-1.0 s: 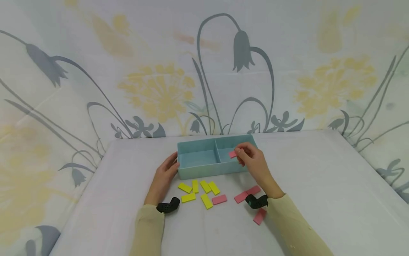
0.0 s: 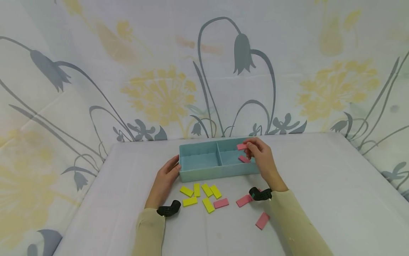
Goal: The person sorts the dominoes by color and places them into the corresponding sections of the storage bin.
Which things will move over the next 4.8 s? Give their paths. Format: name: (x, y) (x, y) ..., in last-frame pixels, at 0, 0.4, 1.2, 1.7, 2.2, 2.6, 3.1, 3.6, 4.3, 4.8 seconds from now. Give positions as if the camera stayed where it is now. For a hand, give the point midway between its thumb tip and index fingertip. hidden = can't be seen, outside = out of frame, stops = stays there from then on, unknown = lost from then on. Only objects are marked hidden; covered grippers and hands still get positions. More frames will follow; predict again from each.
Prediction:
pink domino: (242, 146) (241, 146) (237, 147) (236, 149) (236, 149) (235, 149) (235, 146) (236, 153) stops
right hand: (247, 143) (246, 144) (241, 146) (240, 148) stops

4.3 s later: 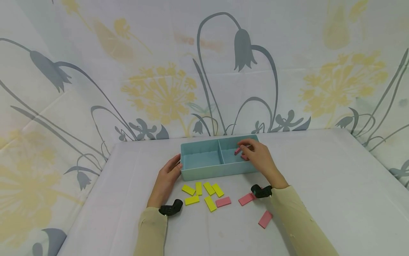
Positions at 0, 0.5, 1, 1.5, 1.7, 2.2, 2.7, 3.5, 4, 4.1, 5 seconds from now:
pink domino: (246, 199) (246, 199) (246, 199) (246, 199) (246, 199) (246, 199) (246, 199) (246, 199) (246, 197) (247, 195) (246, 188)
right hand: (241, 145) (239, 148) (237, 152) (237, 163) (237, 169) (242, 181) (244, 191) (246, 201) (246, 198) (246, 196) (246, 189)

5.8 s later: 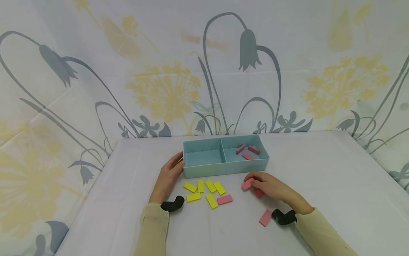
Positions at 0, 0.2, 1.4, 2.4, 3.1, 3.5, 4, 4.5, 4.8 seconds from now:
pink domino: (248, 184) (248, 184) (250, 177) (254, 170) (255, 163) (258, 158) (259, 153) (258, 148) (255, 145)
right hand: (248, 181) (249, 180) (254, 173) (259, 167) (262, 161) (265, 157) (265, 152) (264, 145) (261, 142)

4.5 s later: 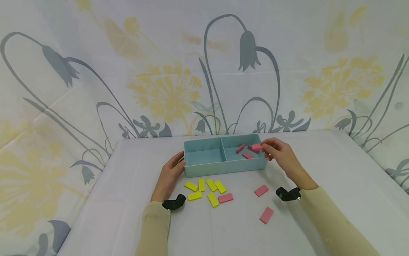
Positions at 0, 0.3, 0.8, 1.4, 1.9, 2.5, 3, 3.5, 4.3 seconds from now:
right hand: (263, 144) (261, 141) (256, 143) (253, 144) stops

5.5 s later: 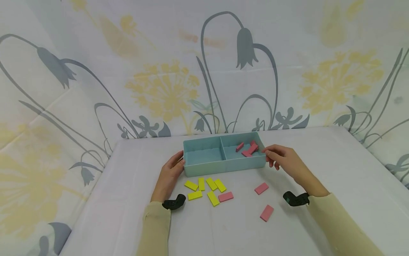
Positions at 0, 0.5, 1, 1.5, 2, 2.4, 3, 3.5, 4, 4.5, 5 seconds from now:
right hand: (266, 153) (274, 163) (273, 171) (270, 175) (265, 184) (264, 188) (264, 189) (264, 184) (266, 184) (266, 183) (267, 181)

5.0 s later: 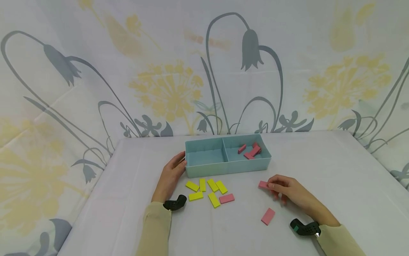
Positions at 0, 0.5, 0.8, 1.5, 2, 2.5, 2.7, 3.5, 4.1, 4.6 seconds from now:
pink domino: (265, 186) (265, 180) (265, 179) (262, 168) (258, 157) (252, 150) (250, 148) (244, 144) (239, 143) (238, 146)
right hand: (269, 184) (270, 179) (270, 178) (267, 168) (263, 157) (257, 149) (256, 147) (247, 143) (241, 143) (240, 146)

